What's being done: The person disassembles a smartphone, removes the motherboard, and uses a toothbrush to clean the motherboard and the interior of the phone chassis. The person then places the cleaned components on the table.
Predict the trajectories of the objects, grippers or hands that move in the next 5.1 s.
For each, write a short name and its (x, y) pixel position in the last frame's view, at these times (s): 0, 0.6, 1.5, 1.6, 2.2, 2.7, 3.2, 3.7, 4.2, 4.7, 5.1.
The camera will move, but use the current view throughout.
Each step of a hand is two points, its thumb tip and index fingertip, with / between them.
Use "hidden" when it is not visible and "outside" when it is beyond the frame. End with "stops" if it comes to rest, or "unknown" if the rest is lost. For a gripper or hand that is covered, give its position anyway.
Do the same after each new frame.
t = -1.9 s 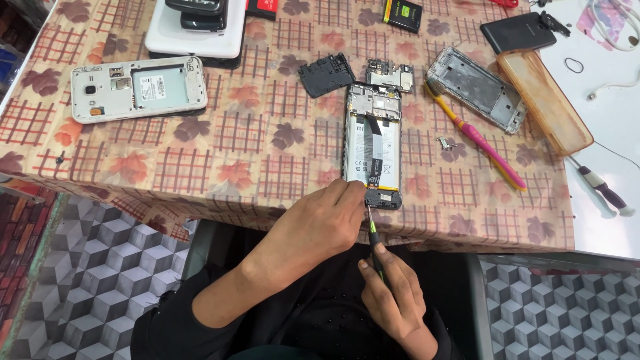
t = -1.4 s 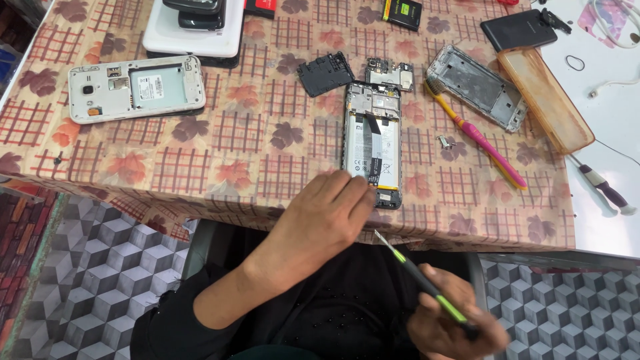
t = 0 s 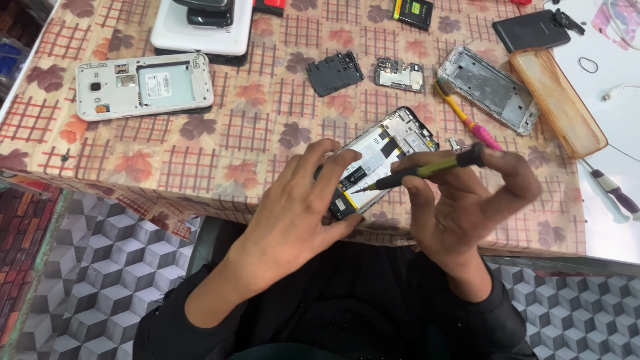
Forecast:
black and green screwdriver: (420, 171) (394, 173) (499, 142) (508, 158) (507, 154) (518, 155) (532, 167) (537, 165) (546, 164) (541, 173) (545, 181)
narrow black speaker cover: (339, 204) (356, 205) (456, 132) (467, 140) (467, 141) (472, 140) (486, 147) (490, 148) (498, 147) (490, 143) (497, 145)
left hand: (355, 219)/(349, 151) (368, 212)/(372, 153) (363, 198)/(357, 143) (344, 185)/(332, 130) (328, 187)/(321, 134) (342, 222)/(339, 158) (349, 219)/(348, 166) (483, 159)/(471, 120) (461, 155)/(483, 127) (453, 190)/(464, 167) (331, 225)/(312, 180)
right hand: (415, 176)/(487, 153) (391, 201)/(375, 183) (473, 151)/(470, 133) (489, 150)/(483, 138) (492, 162)/(479, 139) (497, 156)/(485, 137) (498, 149)/(496, 142) (505, 147)/(500, 145) (517, 145)/(510, 140) (507, 150)/(514, 143) (519, 148)/(527, 137)

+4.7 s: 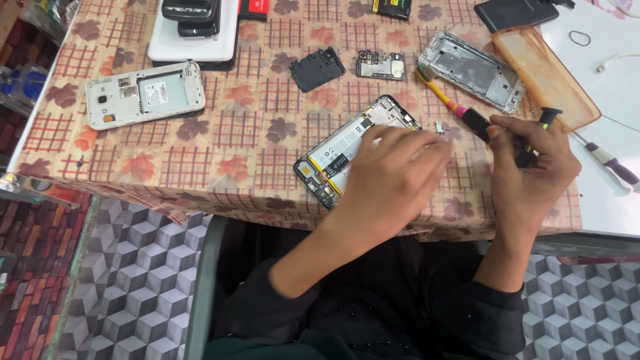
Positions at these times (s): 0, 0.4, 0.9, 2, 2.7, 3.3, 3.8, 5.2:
opened smartphone with white battery: (348, 146) (359, 153) (361, 153) (368, 159) (368, 159) (363, 167) (348, 157) (331, 115)
black and green screwdriver: (531, 147) (532, 155) (548, 154) (547, 155) (548, 155) (361, 83) (340, 88) (338, 76)
narrow black speaker cover: (477, 123) (482, 124) (495, 119) (491, 123) (493, 121) (298, 86) stops
small dark circuit board: (320, 190) (320, 190) (320, 190) (337, 206) (340, 209) (343, 201) (326, 185) (348, 166)
left hand: (440, 171)/(447, 147) (326, 214)/(305, 174) (334, 216)/(308, 178) (324, 197)/(324, 190) (326, 202)/(334, 195) (339, 192)/(341, 190) (322, 174)/(321, 172) (346, 182)/(341, 175)
right hand: (496, 128)/(500, 120) (504, 125)/(510, 112) (526, 130)/(527, 116) (522, 130)/(525, 114) (525, 128)/(530, 110) (336, 81)/(325, 66) (363, 103)/(330, 104) (464, 118)/(478, 104)

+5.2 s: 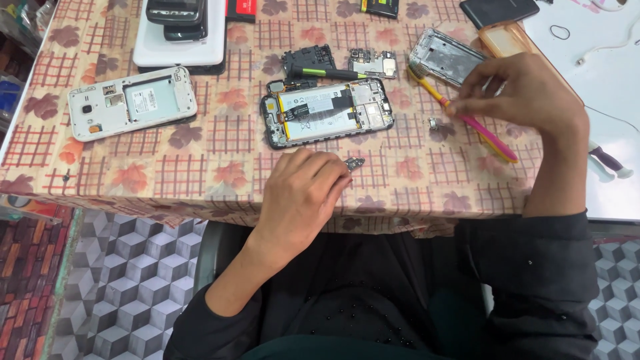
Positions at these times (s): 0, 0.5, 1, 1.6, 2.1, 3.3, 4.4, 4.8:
small dark circuit board: (353, 164) (358, 173) (359, 175) (353, 168) (360, 169) stops
pink and yellow toothbrush: (463, 114) (461, 106) (420, 165) (418, 153) (416, 151) (413, 149) (422, 150) (424, 156)
left hand: (348, 181)/(342, 174) (341, 177)/(337, 170) (348, 184)/(350, 172) (344, 175)/(350, 140) (345, 176)/(351, 139) (346, 175)/(351, 139) (342, 170)/(350, 139) (330, 175)/(354, 144)
right hand: (459, 112)/(471, 97) (466, 106)/(453, 111) (446, 155)/(419, 153) (441, 144)/(419, 141) (436, 145)/(415, 139) (436, 142)/(412, 137) (443, 142)/(418, 138) (444, 148)/(418, 145)

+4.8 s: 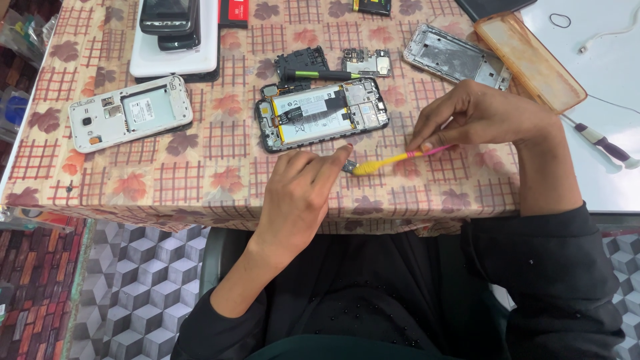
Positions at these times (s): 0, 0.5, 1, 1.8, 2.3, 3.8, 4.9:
small dark circuit board: (350, 167) (352, 174) (353, 173) (356, 174) (344, 187) (347, 170) (345, 179)
pink and yellow toothbrush: (413, 154) (420, 151) (410, 154) (412, 145) (417, 110) (405, 153) (405, 154)
left hand: (322, 176)/(344, 145) (329, 188)/(344, 163) (350, 187)/(342, 178) (350, 194)/(350, 183) (357, 194)/(335, 189) (347, 205)/(349, 182) (353, 219)/(348, 184)
right hand: (436, 145)/(410, 144) (445, 142)/(419, 140) (434, 145)/(409, 142) (430, 137)/(410, 135) (428, 108)/(417, 101) (427, 146)/(405, 142) (424, 149)/(402, 144)

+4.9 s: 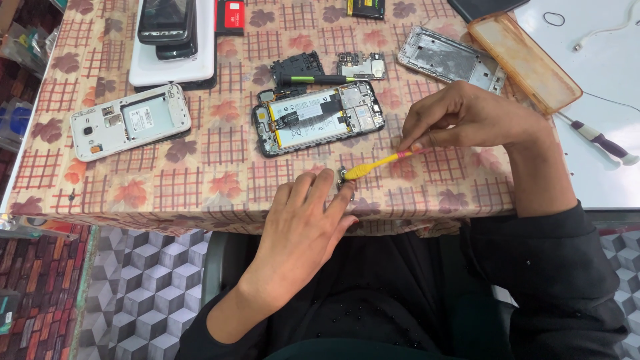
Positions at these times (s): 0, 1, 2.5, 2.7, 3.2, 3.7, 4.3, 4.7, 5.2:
pink and yellow toothbrush: (403, 154) (406, 145) (404, 156) (404, 157) (401, 152) (400, 161) (402, 155) (407, 147) (409, 167)
left hand: (352, 220)/(347, 185) (338, 197)/(339, 180) (339, 191)/(332, 180) stops
right hand: (422, 149)/(400, 145) (428, 139)/(406, 134) (422, 149)/(402, 145) (422, 151)/(400, 147) (416, 149)/(398, 144) (418, 155)/(398, 150) (416, 152)/(398, 148) (424, 142)/(405, 139) (428, 158)/(404, 157)

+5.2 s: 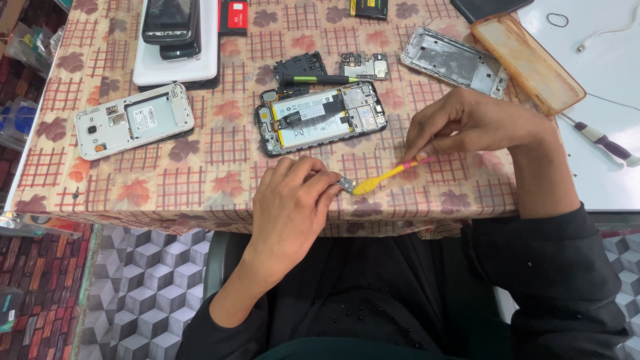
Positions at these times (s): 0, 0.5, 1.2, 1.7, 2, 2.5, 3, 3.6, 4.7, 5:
small dark circuit board: (347, 185) (349, 192) (350, 191) (344, 190) (344, 188) (345, 186) (344, 186) (345, 183) (336, 174) (336, 171)
pink and yellow toothbrush: (409, 165) (403, 163) (400, 158) (402, 164) (399, 153) (399, 157) (395, 151) (398, 158) (403, 149) (401, 148)
left hand: (338, 188)/(334, 179) (334, 188)/(337, 181) (334, 188)/(337, 181) (341, 193)/(344, 146) (349, 205)/(343, 143) (348, 205)/(338, 138) (349, 205)/(338, 140) (348, 202)/(343, 141) (329, 179)/(337, 139) (325, 173)/(332, 136)
right hand: (428, 157)/(404, 155) (420, 158)/(397, 153) (415, 155)/(394, 150) (420, 158)/(396, 155) (419, 147)/(394, 142) (414, 152)/(393, 148) (412, 146)/(391, 142) (413, 155)/(393, 151) (417, 148)/(400, 137) (416, 149)/(401, 139)

